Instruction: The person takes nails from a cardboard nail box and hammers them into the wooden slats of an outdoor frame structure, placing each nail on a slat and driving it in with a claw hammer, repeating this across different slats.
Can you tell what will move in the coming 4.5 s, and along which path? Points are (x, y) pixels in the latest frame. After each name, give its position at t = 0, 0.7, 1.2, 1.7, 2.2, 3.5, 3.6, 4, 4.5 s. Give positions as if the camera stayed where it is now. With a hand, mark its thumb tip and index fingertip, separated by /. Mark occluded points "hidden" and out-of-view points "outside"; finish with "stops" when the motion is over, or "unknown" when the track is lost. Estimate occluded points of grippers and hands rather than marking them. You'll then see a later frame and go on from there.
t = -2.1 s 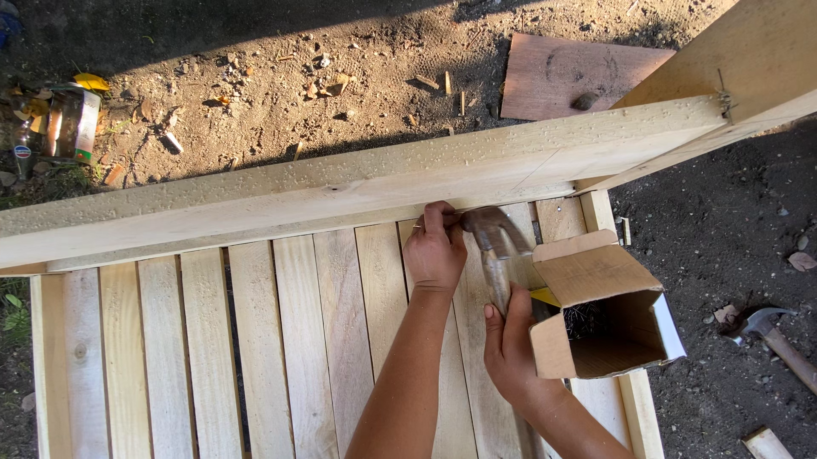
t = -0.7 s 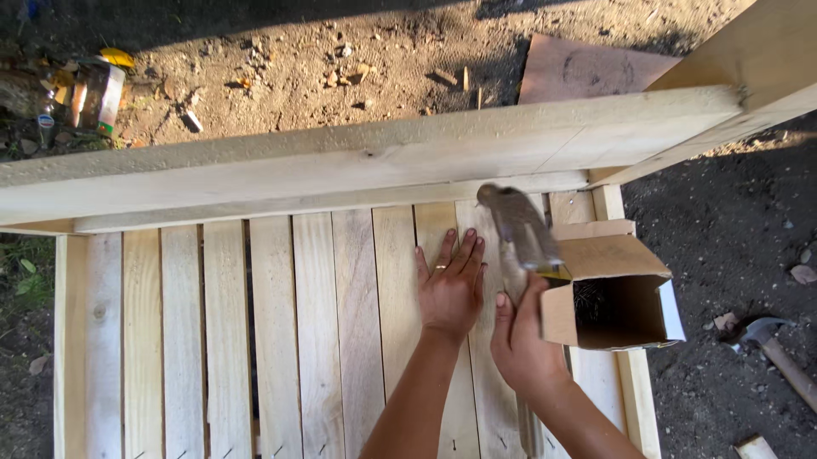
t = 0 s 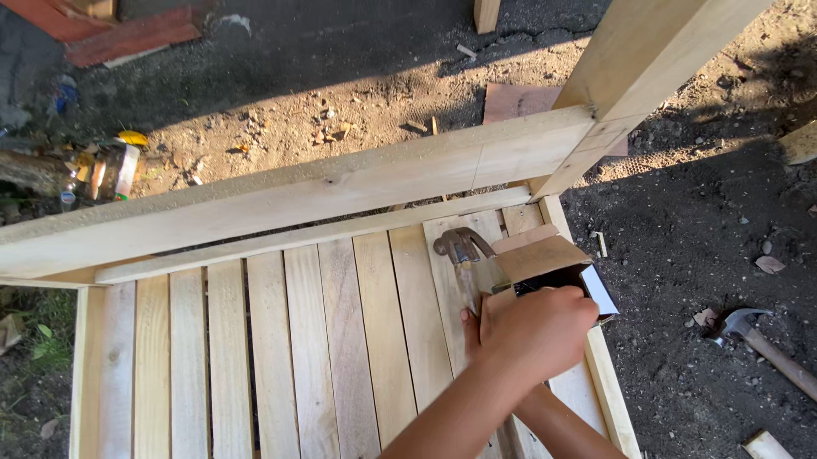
open cardboard nail box: (549, 274) (544, 257) (535, 240) (521, 233) (529, 243) (537, 258) stops
left hand: (568, 335)/(574, 332) (553, 284)/(551, 276) (552, 278)/(554, 270) (559, 271)/(563, 268) (572, 274)/(572, 256) (404, 236)/(404, 234) (404, 238)/(403, 234) (407, 238)/(406, 233) (411, 236)/(399, 236)
right hand: (465, 315)/(473, 305) (464, 320)/(468, 324) (469, 326)/(470, 317) (474, 321)/(477, 322) (484, 315)/(497, 338) (469, 307)/(481, 292) (468, 307)/(479, 289) (466, 309)/(480, 293) (466, 308)/(476, 280)

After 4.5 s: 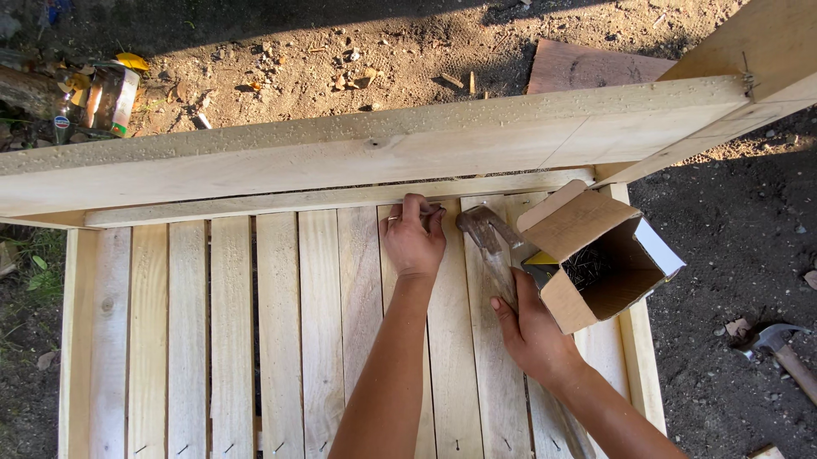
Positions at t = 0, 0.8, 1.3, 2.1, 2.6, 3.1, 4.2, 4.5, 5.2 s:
claw hammer with worn wooden handle: (500, 270) (502, 255) (493, 256) (481, 266) (475, 267) (487, 268) (487, 269) (459, 259) (469, 253)
open cardboard nail box: (596, 258) (596, 258) (596, 258) (573, 224) (567, 225) (588, 245) stops
left hand: (438, 209)/(426, 208) (435, 250)/(440, 242) (435, 255)/(443, 245) (600, 264)/(598, 261) (605, 246)/(593, 228) (392, 229)/(392, 223) (395, 214)/(387, 205) (396, 217)/(377, 205) (378, 227)/(366, 206)
right hand: (495, 299)/(510, 269) (497, 285)/(515, 263) (485, 289)/(498, 268) (481, 298)/(495, 286) (473, 304)/(488, 306) (487, 299)/(497, 285) (487, 301)/(501, 283) (458, 283)/(468, 261) (465, 277)/(479, 250)

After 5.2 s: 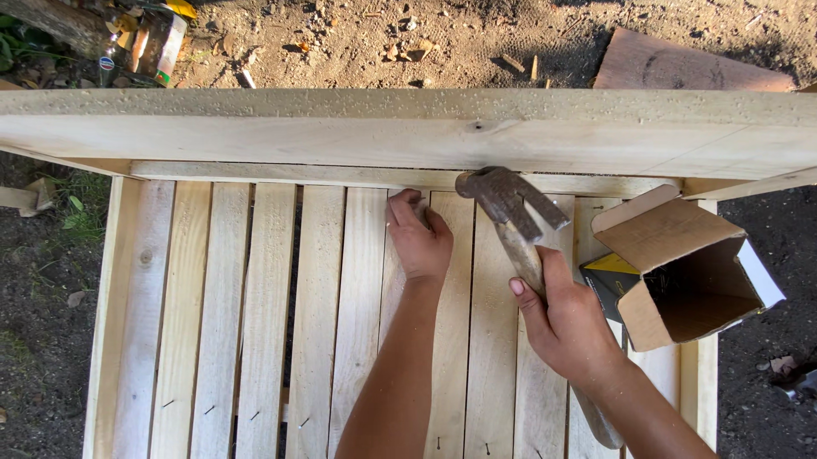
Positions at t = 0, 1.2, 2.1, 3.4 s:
claw hammer with worn wooden handle: (525, 259) (516, 270) (523, 270) (498, 255)
small steel nail: (423, 204) (440, 206) (442, 198) hidden
left hand: (423, 215)/(414, 192) (433, 207)/(443, 202) (444, 202)/(433, 194) (449, 237)/(445, 240)
right hand: (518, 284)/(535, 257) (512, 296)/(527, 281) (516, 295)/(530, 279) (493, 276)/(508, 256)

